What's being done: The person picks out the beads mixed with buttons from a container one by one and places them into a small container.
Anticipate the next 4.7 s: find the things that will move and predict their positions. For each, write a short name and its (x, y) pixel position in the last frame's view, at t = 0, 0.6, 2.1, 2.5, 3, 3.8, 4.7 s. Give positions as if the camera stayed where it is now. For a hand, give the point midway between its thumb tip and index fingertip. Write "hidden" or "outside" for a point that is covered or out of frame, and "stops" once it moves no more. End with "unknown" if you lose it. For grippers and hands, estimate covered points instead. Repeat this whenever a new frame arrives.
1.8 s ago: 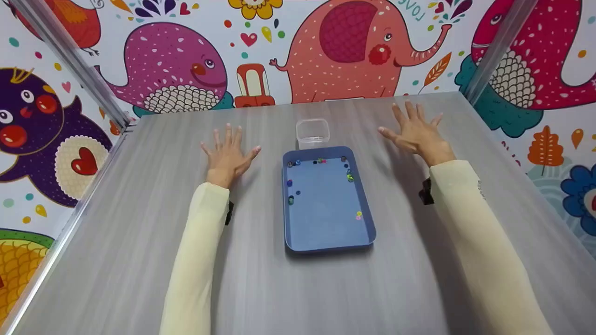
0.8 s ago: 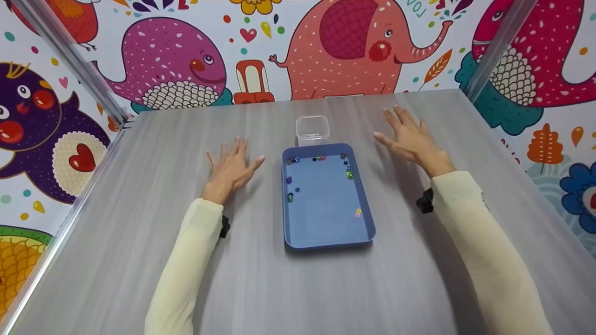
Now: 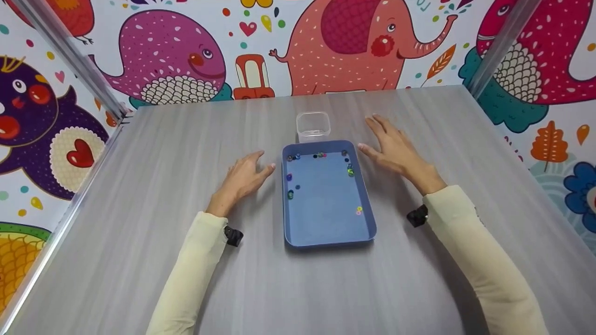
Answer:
left hand: (268, 163) (281, 173) (285, 179) stops
right hand: (362, 136) (344, 144) (309, 174) (304, 180) (299, 186) (292, 195) (289, 198)

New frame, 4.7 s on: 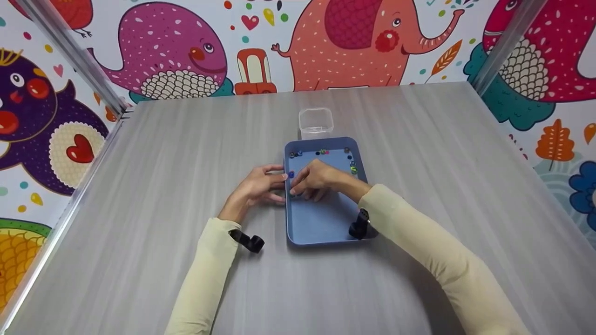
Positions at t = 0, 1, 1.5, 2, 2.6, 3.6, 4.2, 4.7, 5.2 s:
green bead: hidden hidden (293, 187) (295, 170) (304, 149) (316, 131) (323, 126) (325, 127) hidden
right hand: (291, 196) (292, 197) (293, 189) (296, 174) (303, 153) (317, 134) (324, 129) stops

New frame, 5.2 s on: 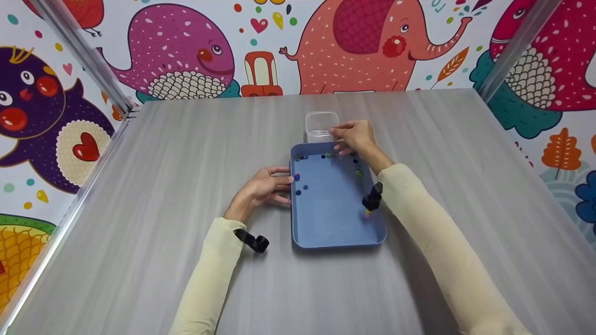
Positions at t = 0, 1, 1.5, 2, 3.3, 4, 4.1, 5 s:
right hand: (331, 134) (320, 144) (309, 155) (299, 168) (296, 180) (296, 181) (296, 181) (301, 171)

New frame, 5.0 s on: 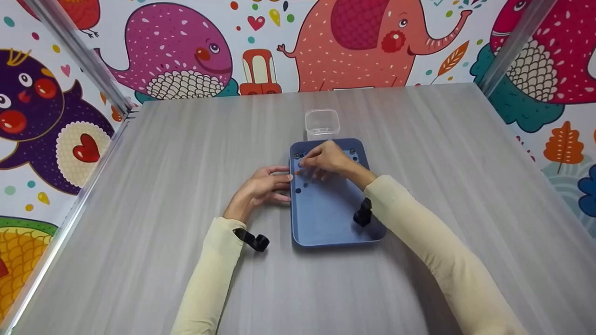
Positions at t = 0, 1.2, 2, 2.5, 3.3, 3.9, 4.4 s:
purple-blue bead: (300, 165) (316, 139) (326, 128) (330, 128) hidden hidden (317, 129)
right hand: (300, 169) (316, 143) (327, 132) (331, 130) (330, 130) (320, 133) (308, 141)

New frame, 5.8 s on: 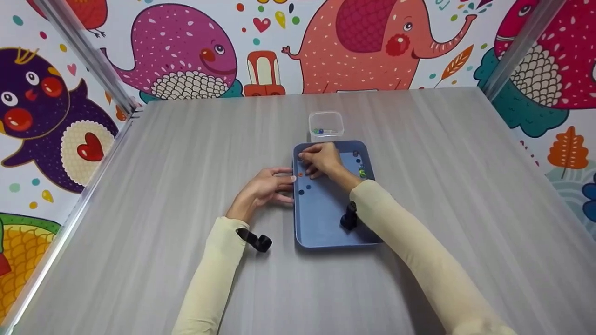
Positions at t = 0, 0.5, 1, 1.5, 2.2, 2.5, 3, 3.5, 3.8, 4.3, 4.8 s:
brownish translucent bead: hidden hidden (300, 157) (300, 157) (300, 151) (306, 147) (314, 137) (321, 132) (326, 130) (332, 129) (335, 129)
right hand: (300, 159) (300, 161) (300, 161) (301, 161) (302, 156) (305, 150) (315, 140) (322, 136) (327, 133) (334, 131) (337, 131)

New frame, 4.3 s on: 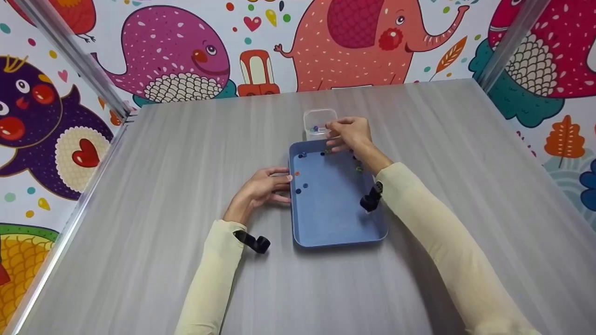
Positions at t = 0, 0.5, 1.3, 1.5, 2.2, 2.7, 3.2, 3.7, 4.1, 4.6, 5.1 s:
right hand: (329, 128) (332, 128) (330, 130) (330, 129) (323, 135) (318, 143) (313, 150) (310, 153) (309, 155) (306, 158) (304, 158)

